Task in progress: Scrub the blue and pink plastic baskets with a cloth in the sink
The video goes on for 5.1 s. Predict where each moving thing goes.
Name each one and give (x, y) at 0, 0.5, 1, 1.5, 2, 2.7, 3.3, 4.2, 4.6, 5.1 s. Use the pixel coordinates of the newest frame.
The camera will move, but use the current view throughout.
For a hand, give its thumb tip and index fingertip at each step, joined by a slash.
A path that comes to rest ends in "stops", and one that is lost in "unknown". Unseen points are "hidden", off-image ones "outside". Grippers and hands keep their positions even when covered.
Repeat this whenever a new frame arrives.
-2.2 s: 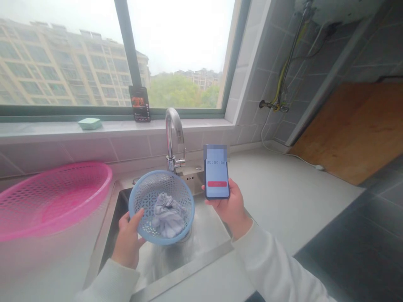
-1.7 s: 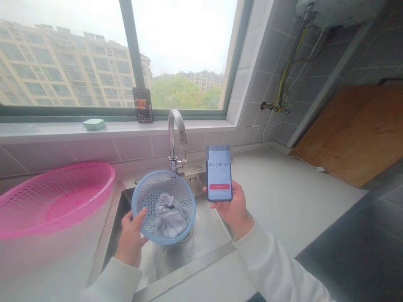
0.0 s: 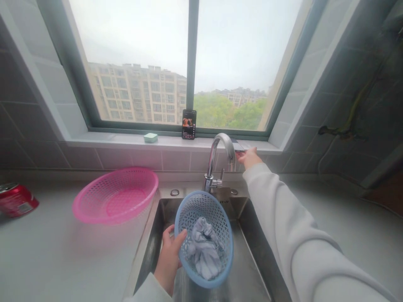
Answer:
blue perforated plastic basket: (204, 239) (199, 236) (215, 245) (224, 253) (223, 252) (219, 247) (219, 251) (226, 254) (227, 255) (230, 254)
light grey cloth: (205, 248) (200, 249) (205, 248) (205, 245) (211, 233) (211, 231) (216, 230) (219, 232) (211, 253) (222, 231)
left hand: (184, 228)/(176, 226) (185, 226)/(173, 224) (197, 244)/(187, 222) (211, 251)/(199, 220) (209, 262)/(197, 220) (206, 255)/(194, 215) (206, 252)/(197, 216) (211, 256)/(201, 221) (205, 247)/(201, 222) (210, 262)/(203, 222)

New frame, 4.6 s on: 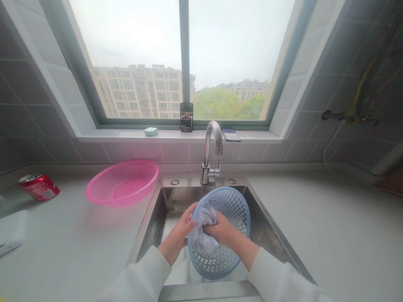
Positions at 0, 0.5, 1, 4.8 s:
blue perforated plastic basket: (219, 232) (222, 232) (219, 224) hidden
light grey cloth: (205, 231) (216, 212) (216, 210) hidden
left hand: (197, 223)/(198, 205) (202, 237)/(199, 205) (206, 241)/(197, 200) unknown
right hand: (202, 231)/(197, 220) (214, 205)/(212, 199) (210, 206)/(207, 203) unknown

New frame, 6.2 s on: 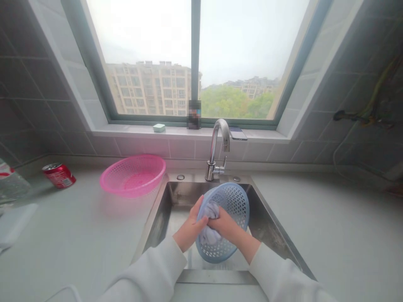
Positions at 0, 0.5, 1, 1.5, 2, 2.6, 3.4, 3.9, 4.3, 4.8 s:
blue perforated plastic basket: (222, 222) (210, 230) (223, 223) (223, 219) (223, 222) (220, 219) (221, 220) (220, 218) (221, 218) (223, 219)
light grey cloth: (211, 224) (208, 218) (218, 203) (222, 207) (218, 216) (210, 235) (209, 235) (209, 241) (209, 238) (212, 232)
left hand: (208, 216)/(204, 197) (209, 205)/(210, 197) (212, 216)/(201, 194) (214, 220)/(206, 195) (212, 218)/(207, 196) (208, 215)/(204, 194) (207, 216)/(203, 196) (208, 217)/(203, 195) (209, 217)/(204, 195) (215, 227)/(206, 198)
right hand: (203, 221)/(202, 209) (208, 213)/(205, 202) (215, 201)/(216, 193) (216, 201)/(215, 195) (211, 210)/(209, 202) (204, 229)/(198, 220) (204, 230)/(199, 220) (205, 235)/(198, 226) (204, 232)/(198, 223) unknown

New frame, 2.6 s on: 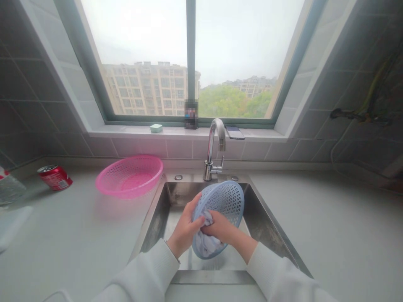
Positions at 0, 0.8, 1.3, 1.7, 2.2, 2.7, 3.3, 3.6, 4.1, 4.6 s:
blue perforated plastic basket: (218, 218) (219, 219) (218, 217) (219, 217) (221, 218) (221, 224) (220, 222) (220, 221) (218, 219) (213, 227)
light grey cloth: (208, 234) (206, 234) (207, 240) (207, 237) (210, 231) (212, 224) (210, 230) (217, 214) (212, 225) (215, 219)
left hand: (206, 214)/(201, 193) (205, 215)/(200, 195) (205, 216)/(200, 194) (206, 216)/(202, 195) (212, 226)/(204, 197) (207, 218)/(204, 198) stops

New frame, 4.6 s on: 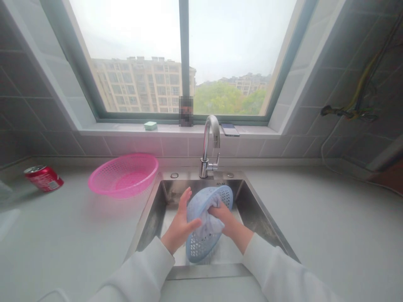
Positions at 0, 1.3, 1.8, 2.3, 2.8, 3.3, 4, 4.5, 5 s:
blue perforated plastic basket: (208, 223) (212, 218) (216, 220) (212, 218) (212, 221) (215, 221) (219, 235) (208, 234) (201, 211)
light grey cloth: (210, 216) (208, 240) (213, 206) (211, 234) (209, 219) (225, 208) (218, 215) (224, 200) (219, 207)
left hand: (200, 216)/(190, 188) (199, 215)/(197, 194) (206, 221)/(203, 197) (200, 214)/(197, 194) (203, 217)/(201, 197) (192, 207)/(201, 196) (209, 254)/(210, 208) (198, 220)/(201, 217) (193, 207)/(194, 211)
right hand: (204, 210)/(201, 201) (208, 236)/(203, 232) (210, 203)/(209, 191) (211, 227)/(206, 226) (200, 214)/(198, 204) (221, 197)/(214, 200) (207, 219)/(202, 211) (224, 191)/(224, 189) (217, 212)/(214, 202)

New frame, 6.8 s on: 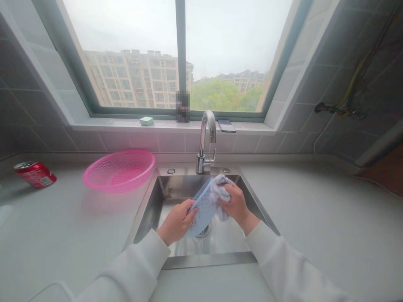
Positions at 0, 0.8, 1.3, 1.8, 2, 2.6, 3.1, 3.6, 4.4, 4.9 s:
light grey cloth: (220, 195) (227, 189) (215, 201) (217, 200) (205, 211) (219, 197) (209, 211) (202, 219) (232, 191) (238, 193)
left hand: (197, 209)/(198, 213) (196, 210)/(200, 209) (192, 214)/(194, 212) (194, 210)/(195, 213) (191, 211)/(191, 214) (195, 210)/(191, 214) (194, 211)/(190, 215) (194, 212)/(190, 215) (193, 214)/(186, 219) (183, 212)/(175, 218)
right hand: (216, 197)/(214, 194) (226, 190)/(225, 190) (210, 204)/(208, 200) (212, 202)/(210, 198) (204, 212)/(203, 210) (216, 199)/(213, 196) (206, 211)/(206, 209) (203, 217)/(203, 217) (230, 186)/(228, 183) (231, 185)/(231, 182)

